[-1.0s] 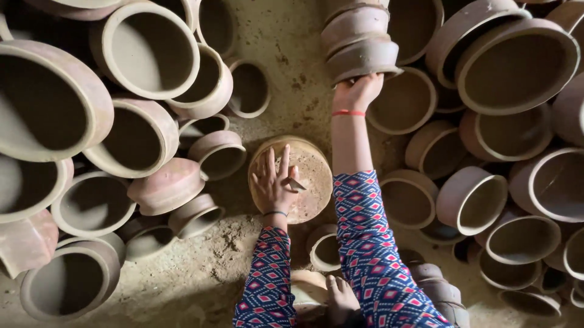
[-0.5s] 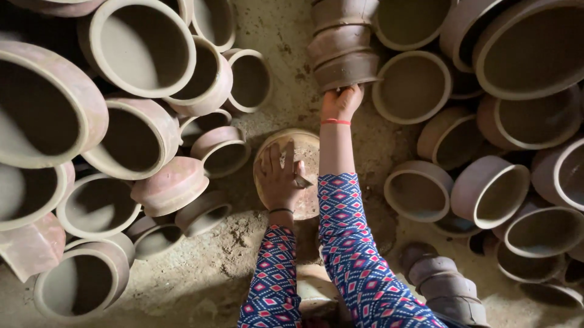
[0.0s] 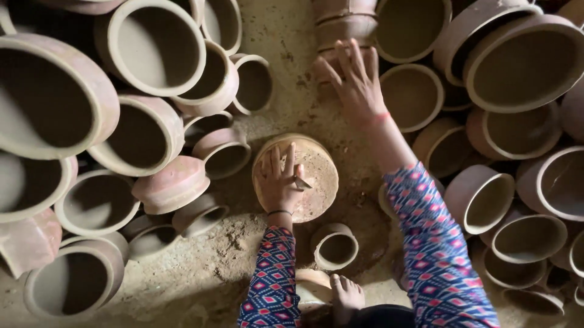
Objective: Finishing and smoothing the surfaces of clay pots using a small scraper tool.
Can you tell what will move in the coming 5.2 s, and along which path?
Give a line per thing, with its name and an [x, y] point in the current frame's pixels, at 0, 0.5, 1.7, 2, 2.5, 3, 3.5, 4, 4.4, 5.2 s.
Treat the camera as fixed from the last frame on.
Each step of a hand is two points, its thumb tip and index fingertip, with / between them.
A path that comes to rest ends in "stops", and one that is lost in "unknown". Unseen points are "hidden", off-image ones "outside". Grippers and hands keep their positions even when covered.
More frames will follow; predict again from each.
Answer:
small nested clay pots: [336, 75] [329, 82] [339, 100] [335, 94] [354, 136] [393, 263] [389, 239] [410, 242] hidden hidden
small nested clay pots: [345, 24] [345, 24] [345, 24] [345, 24] [345, 24] [345, 24] [345, 24] [345, 24] [345, 24] [308, 25]
left hand: [298, 164]/[290, 144] [299, 167]/[290, 145] [297, 166]/[288, 144] [299, 167]/[289, 144] [293, 167]/[282, 153] [298, 155]/[288, 132] [299, 149]/[289, 126] [294, 149]/[282, 125] [296, 160]/[283, 137] [299, 162]/[289, 139]
right hand: [354, 89]/[339, 47] [338, 86]/[332, 59] [353, 92]/[358, 45] [352, 93]/[357, 50] [379, 117]/[375, 78] [407, 272]/[406, 236] [405, 236]/[401, 214] [409, 221]/[423, 205] [333, 31]/[332, 7] [322, 31]/outside

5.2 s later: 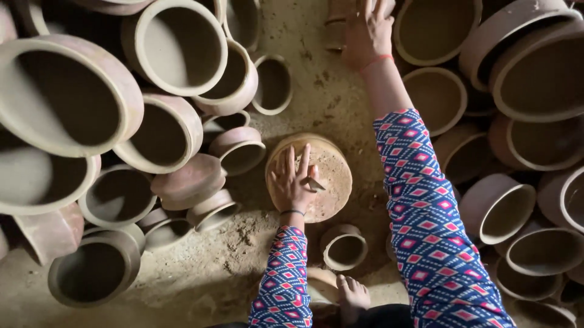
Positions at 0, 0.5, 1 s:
small nested clay pots: [339, 27] [355, 46] [434, 246]
right hand: [349, 34]/outside [381, 35]/[389, 2] [438, 235]/[414, 197]

